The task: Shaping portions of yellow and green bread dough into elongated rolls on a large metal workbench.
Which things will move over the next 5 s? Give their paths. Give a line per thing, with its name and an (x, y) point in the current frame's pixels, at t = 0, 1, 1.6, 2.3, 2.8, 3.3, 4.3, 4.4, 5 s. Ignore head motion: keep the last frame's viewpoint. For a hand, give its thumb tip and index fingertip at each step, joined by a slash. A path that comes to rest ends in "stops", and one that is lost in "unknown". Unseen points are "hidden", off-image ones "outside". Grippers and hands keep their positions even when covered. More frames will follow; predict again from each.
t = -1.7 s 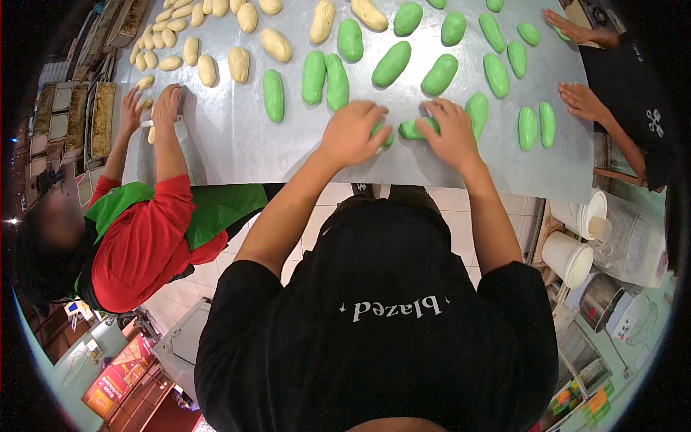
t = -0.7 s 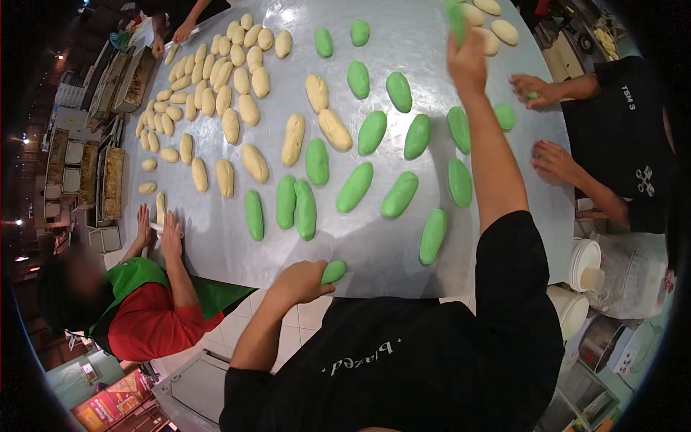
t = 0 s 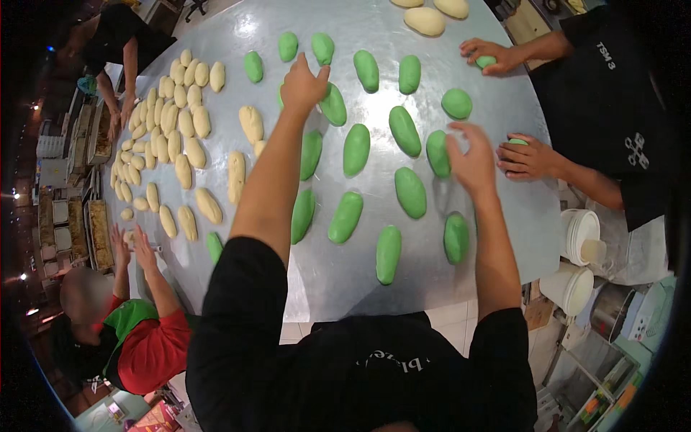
green dough portion: (457, 104) (346, 285) (322, 267) (337, 276) (333, 281) (334, 280) (324, 280) (329, 287) (328, 290)
left hand: (325, 68)/(302, 54) (290, 282)/(281, 270) (290, 277)/(280, 269) (284, 278)/(275, 271) (285, 278)/(275, 272) (286, 278)/(277, 271) (285, 274)/(275, 269) stops
right hand: (447, 138)/(451, 123) (337, 291)/(339, 277) (304, 269)/(299, 247) (327, 297)/(320, 276) (335, 287)/(331, 267) (322, 289)/(315, 274) (317, 273)/(310, 255) (334, 295)/(326, 276) (339, 291)/(326, 274)

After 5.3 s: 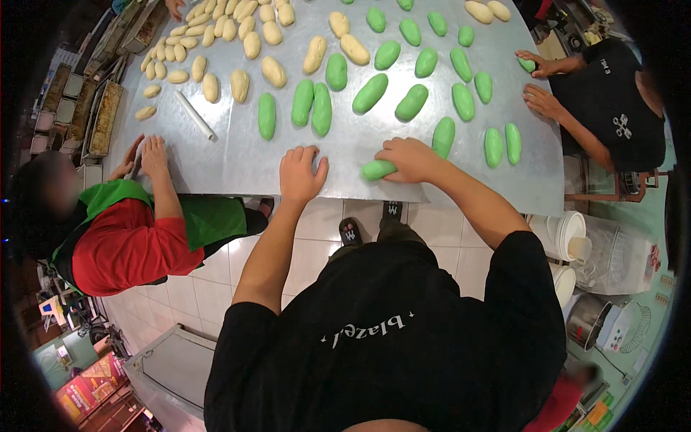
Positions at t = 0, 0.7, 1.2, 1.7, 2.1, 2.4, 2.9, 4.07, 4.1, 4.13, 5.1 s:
green dough portion: (381, 168) (429, 57) (448, 11) stops
left hand: (324, 160)/(316, 151) (309, 175)/(302, 167) (311, 175)/(303, 165) (315, 163)/(306, 155) (335, 152)/(321, 150) (334, 151)/(319, 152) (333, 153)/(320, 153) (326, 155)/(315, 154) stops
right hand: (387, 179)/(376, 157) outside (451, 26)/(447, 24) (478, 150)/(477, 153) (458, 177)/(464, 179) stops

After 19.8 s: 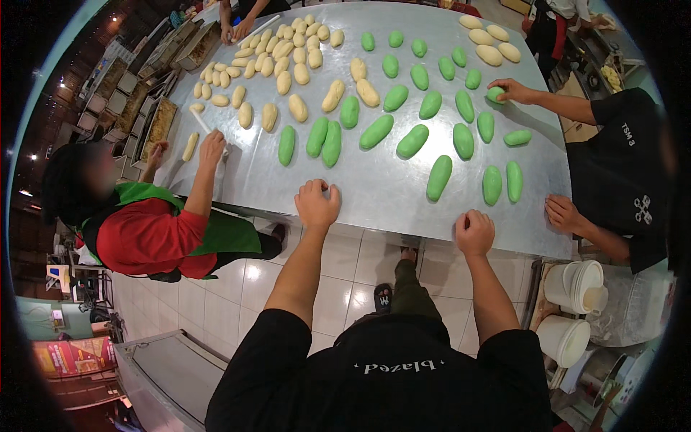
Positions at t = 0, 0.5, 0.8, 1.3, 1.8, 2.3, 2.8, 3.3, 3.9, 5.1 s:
right hand: (463, 216)/(467, 223) (464, 214)/(467, 222) (466, 216)/(468, 223) (463, 215)/(467, 221) (462, 216)/(466, 221) (462, 215)/(465, 222) (462, 216)/(466, 222) (463, 215)/(467, 221) (464, 216)/(468, 223) (474, 203)/(479, 210)

